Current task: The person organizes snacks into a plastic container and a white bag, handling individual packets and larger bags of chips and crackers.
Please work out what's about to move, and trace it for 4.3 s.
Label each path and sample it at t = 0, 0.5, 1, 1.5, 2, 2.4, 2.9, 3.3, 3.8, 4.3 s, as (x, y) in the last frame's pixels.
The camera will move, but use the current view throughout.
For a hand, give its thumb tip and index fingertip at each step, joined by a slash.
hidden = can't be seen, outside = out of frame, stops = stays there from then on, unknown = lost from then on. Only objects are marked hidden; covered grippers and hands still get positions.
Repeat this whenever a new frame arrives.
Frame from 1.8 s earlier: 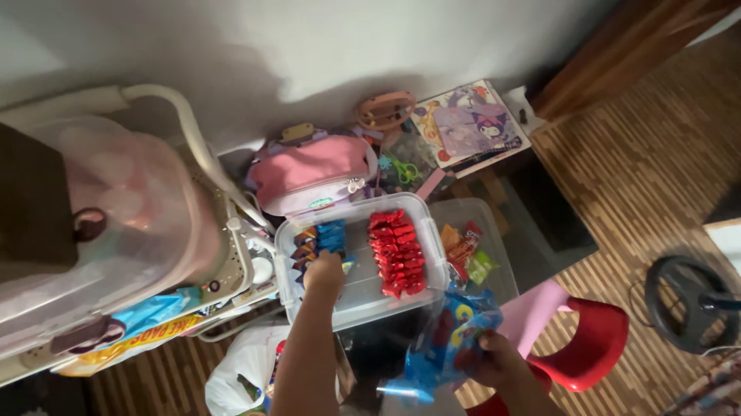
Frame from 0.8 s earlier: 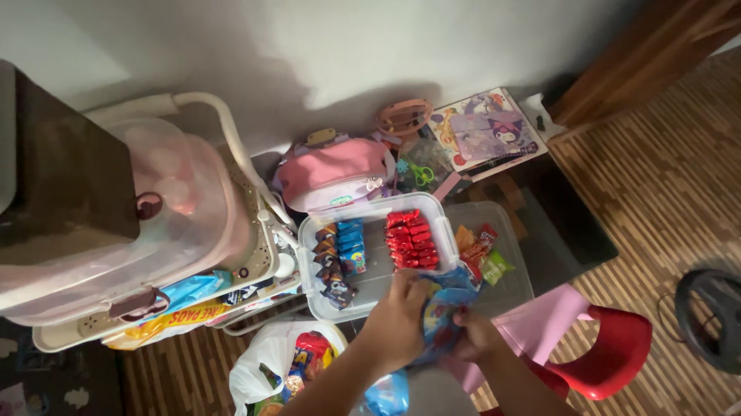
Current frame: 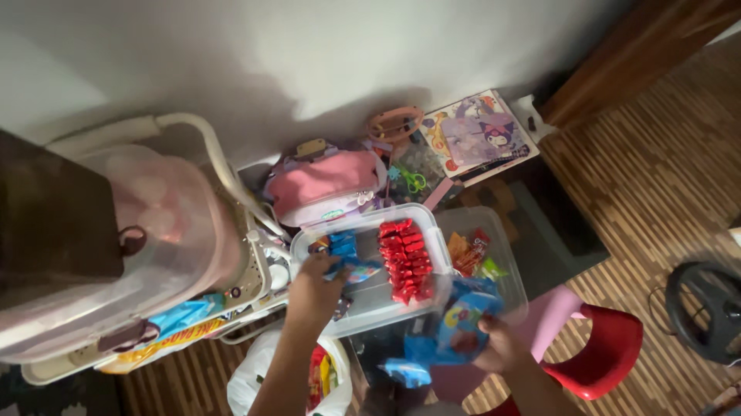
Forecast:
blue snack multipack bag: (455, 327) (470, 341) (446, 337) (451, 348) (449, 364) (457, 348) (469, 357) (469, 350) stops
small blue snack packet: hidden hidden hidden hidden hidden (373, 276) (350, 281) (358, 280) (365, 285) (356, 288)
left hand: (344, 275)/(338, 265) (349, 278)/(345, 274) (455, 353)/(461, 315) (435, 357)/(435, 334) (440, 354)/(449, 336) (345, 290)/(342, 286) (368, 289)/(369, 288) (370, 304)/(366, 298) (374, 312)/(365, 307) (392, 297)/(372, 291)
right hand: (481, 323)/(458, 309) (494, 340)/(472, 330) (478, 319)/(442, 316) (483, 307)/(441, 317) (473, 307)/(439, 313) (494, 320)/(457, 320) (505, 329)/(480, 330) stops

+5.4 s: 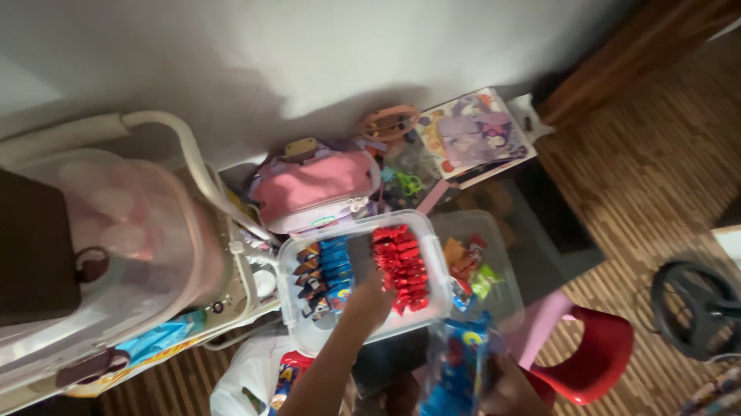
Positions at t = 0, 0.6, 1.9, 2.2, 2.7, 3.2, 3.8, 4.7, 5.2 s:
blue snack multipack bag: (459, 367) (444, 361) (458, 364) (447, 364) (431, 382) (433, 374) (496, 245) (453, 203) (453, 203)
left hand: (391, 290)/(381, 279) (431, 381)/(409, 330) (349, 302)/(347, 297) (427, 348)/(428, 342) (421, 353)/(422, 329) (422, 384)/(415, 352) (327, 327)/(309, 315) (342, 323)/(329, 321) (343, 320)/(339, 319)
right hand: (500, 353)/(474, 343) (478, 321)/(439, 330) (504, 330)/(463, 333) (484, 316)/(437, 326) (443, 329)/(424, 342) (449, 323)/(420, 336) (545, 255)/(509, 245) (382, 320)/(379, 310) (360, 328)/(353, 322)

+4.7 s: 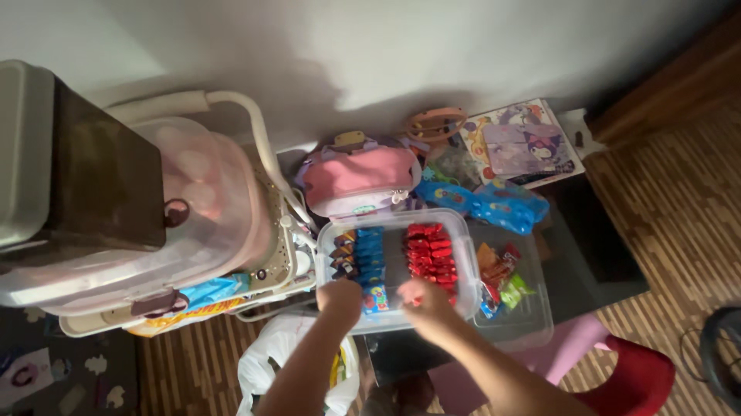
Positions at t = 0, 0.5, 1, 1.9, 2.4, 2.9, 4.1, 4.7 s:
bunch of blue snack packets: hidden hidden (366, 298) (355, 303) (347, 303) stops
white plastic grocery bag: (289, 366) (289, 366) (289, 366) (289, 366) (289, 366) (289, 366) (296, 359) (306, 358)
left hand: (364, 304)/(352, 301) (364, 305)/(360, 303) (363, 303)/(359, 300) (349, 316)/(325, 301) (328, 332)/(314, 317) (288, 395)/(276, 388) (279, 341)/(274, 331) (283, 344)/(274, 330)
right hand: (403, 306)/(402, 296) (378, 316)/(372, 309) (371, 318)/(376, 312) (380, 298)/(376, 291) (386, 289)/(381, 282) (342, 341)/(335, 332) (336, 352)/(339, 349) (344, 340)/(347, 339)

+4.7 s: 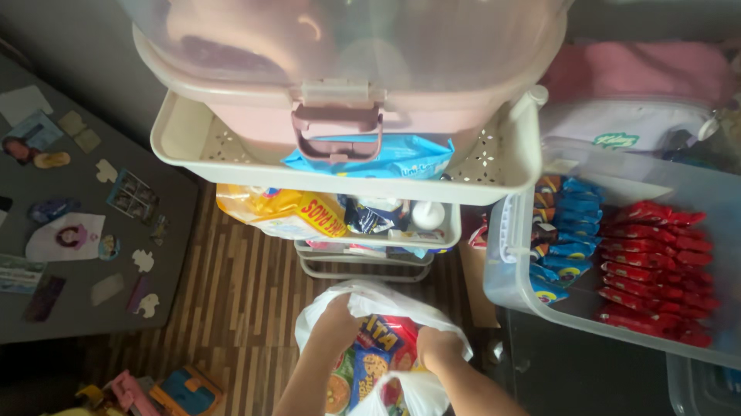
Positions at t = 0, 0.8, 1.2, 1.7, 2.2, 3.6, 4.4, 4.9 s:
red Fita cracker bag: (388, 339) (404, 353) outside hidden hidden hidden hidden hidden
white plastic grocery bag: (380, 347) (364, 357) (364, 349) stops
left hand: (358, 316)/(348, 293) (342, 335)/(331, 295) (347, 345)/(346, 320) outside/(569, 325) outside unknown
right hand: (426, 344)/(427, 344) (438, 394)/(444, 399) outside unknown

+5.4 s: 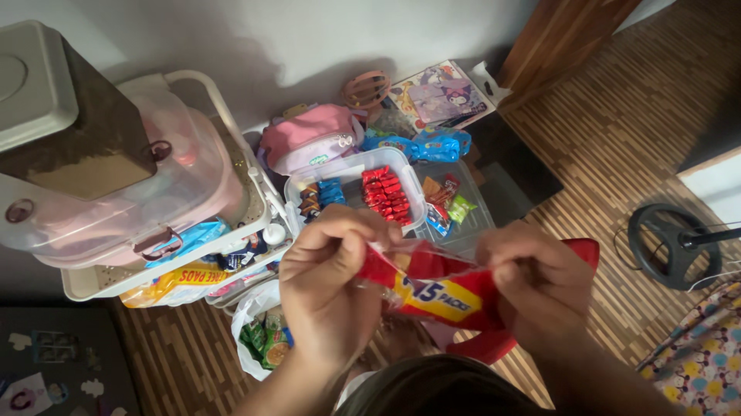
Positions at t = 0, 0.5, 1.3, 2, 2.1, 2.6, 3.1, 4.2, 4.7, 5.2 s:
red Fita cracker bag: (438, 289) (449, 271) (536, 237) (571, 261) (568, 259) (533, 233) (466, 279) (421, 242) (432, 249) (415, 244)
small red Fita cracker packet: hidden hidden hidden hidden hidden hidden hidden (349, 177) (356, 183) (342, 149)
left hand: (352, 237)/(365, 239) (295, 234)/(308, 236) (290, 259)/(293, 254) (336, 266)/(340, 278) (342, 273)/(347, 275) (474, 242)/(488, 232) (433, 263)/(433, 252) (341, 167)/(342, 162) (349, 179)/(352, 178) (321, 148)/(318, 145)
right hand: (498, 269)/(495, 266) (602, 278)/(586, 264) (687, 238)/(665, 238) (706, 253)/(691, 256) (699, 248)/(683, 248) (583, 233)/(578, 235) (494, 277)/(495, 274) (471, 253)/(470, 252) (486, 263)/(488, 262) (463, 242)/(461, 243)

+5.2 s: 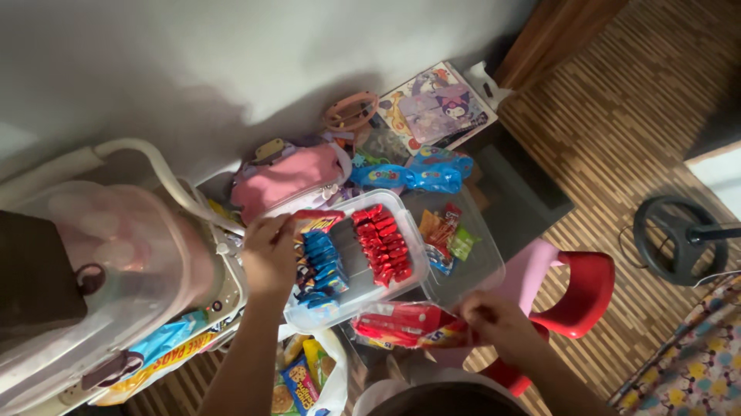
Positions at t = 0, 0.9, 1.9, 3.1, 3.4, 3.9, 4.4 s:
red Fita cracker bag: (415, 325) (505, 211) (484, 226) (465, 228) stops
small red Fita cracker packet: (317, 220) (324, 246) (307, 276) (252, 324) (272, 333) (297, 356) (394, 271)
left hand: (292, 224)/(287, 217) (290, 258)/(285, 250) (275, 295)/(269, 287) (234, 358)/(221, 356) (263, 351)/(252, 349) (265, 340)/(261, 338) (328, 290)/(291, 302)
right hand: (469, 315)/(467, 316) (545, 213)/(544, 213) (469, 265)/(468, 259) (319, 315)/(302, 309) (313, 315)/(298, 300) (302, 299)/(294, 286) (386, 276)/(388, 255)

